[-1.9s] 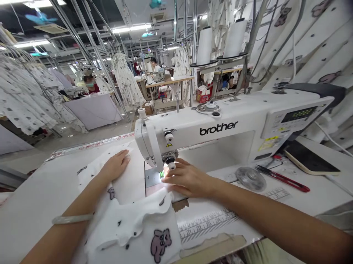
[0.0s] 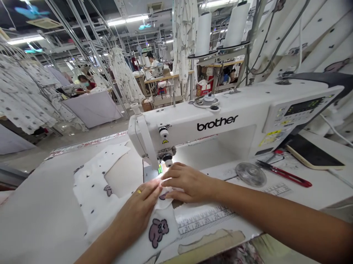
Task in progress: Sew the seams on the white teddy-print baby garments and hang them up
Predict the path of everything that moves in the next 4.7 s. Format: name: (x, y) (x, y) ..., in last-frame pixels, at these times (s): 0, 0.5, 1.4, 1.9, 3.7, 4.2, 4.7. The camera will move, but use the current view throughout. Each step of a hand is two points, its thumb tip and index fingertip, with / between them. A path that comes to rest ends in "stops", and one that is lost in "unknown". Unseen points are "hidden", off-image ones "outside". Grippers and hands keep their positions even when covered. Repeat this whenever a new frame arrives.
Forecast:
small white teddy-print fabric piece: (113, 209) (109, 199) (116, 192) (113, 192) (142, 230) (147, 215) (139, 225)
left hand: (154, 200)/(167, 187) (152, 189)/(164, 178) (150, 186)/(162, 180) (149, 183)/(162, 178) (151, 233)/(154, 212) (146, 194)/(149, 180) (155, 191)/(160, 176)
right hand: (166, 200)/(164, 193) (164, 191)/(162, 182) (167, 192)/(162, 182) (166, 191)/(162, 181) (163, 224)/(152, 210) (166, 209)/(160, 197) (166, 195)/(157, 188)

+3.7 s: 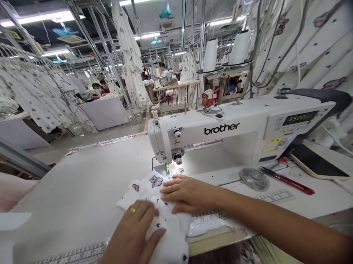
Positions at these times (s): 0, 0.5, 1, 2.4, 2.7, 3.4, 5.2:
small white teddy-print fabric piece: (160, 209) (161, 202) (155, 209) outside outside outside hidden
large white teddy-print garment: hidden hidden outside outside outside (87, 221) (140, 202)
left hand: (161, 222)/(163, 206) (156, 190)/(158, 178) (165, 188)/(168, 175) unknown
right hand: (173, 214)/(163, 203) (175, 203)/(169, 193) (175, 191)/(166, 185) unknown

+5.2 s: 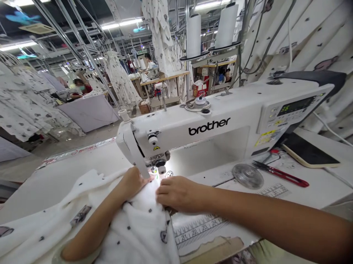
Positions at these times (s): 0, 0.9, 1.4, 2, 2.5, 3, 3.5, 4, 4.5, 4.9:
large white teddy-print garment: (119, 224) (84, 228) (87, 226) (87, 223) (86, 229) (91, 222) (91, 220) (91, 225) (89, 223) (91, 228)
left hand: (153, 176)/(148, 180) (151, 185)/(149, 189) (150, 184)/(146, 187) (148, 185)/(145, 191) (150, 180)/(150, 184) (149, 177)/(148, 183) (143, 182)/(146, 178) (151, 214)/(164, 195) (151, 208)/(159, 186) (140, 199)/(144, 196)
right hand: (161, 201)/(162, 202) (160, 207)/(157, 197) (161, 210)/(158, 196) (162, 211)/(158, 197) (162, 208)/(160, 193) (162, 201)/(156, 185) (163, 202)/(161, 186) (172, 248)/(177, 243) (169, 224)/(170, 223) (167, 234)/(169, 230)

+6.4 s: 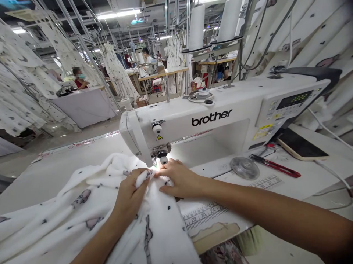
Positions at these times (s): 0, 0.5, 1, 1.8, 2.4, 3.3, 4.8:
large white teddy-print garment: (97, 213) (100, 210) (104, 209) (103, 211) (97, 216) (90, 243) (95, 250)
left hand: (149, 175)/(151, 174) (153, 179)/(155, 178) (154, 184)/(158, 186) (147, 198)/(162, 182) (146, 187)/(158, 173) (126, 201)/(142, 187) outside
right hand: (161, 189)/(154, 179) (171, 198)/(169, 196) (174, 205)/(175, 206) (167, 187)/(162, 181) (169, 185)/(163, 174) outside outside

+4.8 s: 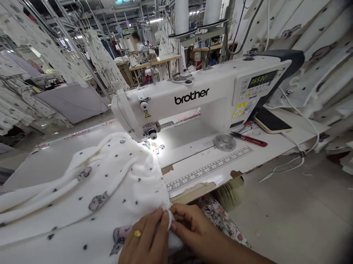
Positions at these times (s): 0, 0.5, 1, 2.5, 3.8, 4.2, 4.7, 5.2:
large white teddy-print garment: (102, 202) (105, 198) (106, 192) (108, 176) (108, 180) (103, 180) (105, 179) (107, 179)
right hand: (167, 226)/(166, 231) (173, 216)/(173, 219) (170, 215)/(172, 216) (170, 211)/(176, 207) (165, 204)/(171, 204) (163, 195)/(169, 196) (163, 196)/(170, 196) (163, 194)/(171, 194)

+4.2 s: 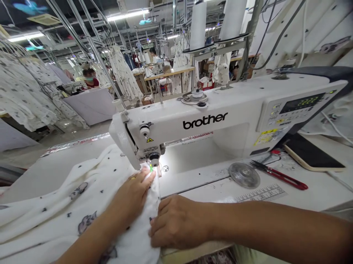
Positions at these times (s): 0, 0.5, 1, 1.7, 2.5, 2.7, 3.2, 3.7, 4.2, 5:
large white teddy-print garment: (91, 209) (92, 210) (95, 209) (86, 210) (81, 212) (82, 213) (85, 205) (85, 205) (86, 214) (89, 201)
left hand: (144, 184)/(154, 174) (151, 188)/(159, 190) (148, 194)/(156, 181) (143, 181)/(150, 177) (144, 184)/(152, 175) (146, 192)/(155, 182) (144, 183)/(150, 173) (147, 192)/(151, 182) (135, 176)/(129, 188) (138, 180)/(140, 183)
right hand: (158, 240)/(166, 243) (158, 244)/(167, 244) (158, 239)/(168, 241) (153, 218)/(162, 219) (155, 202)/(160, 207) (157, 200)/(163, 207) (153, 195)/(160, 196) (154, 188)/(152, 186) (156, 237)/(160, 236) (155, 200)/(154, 190)

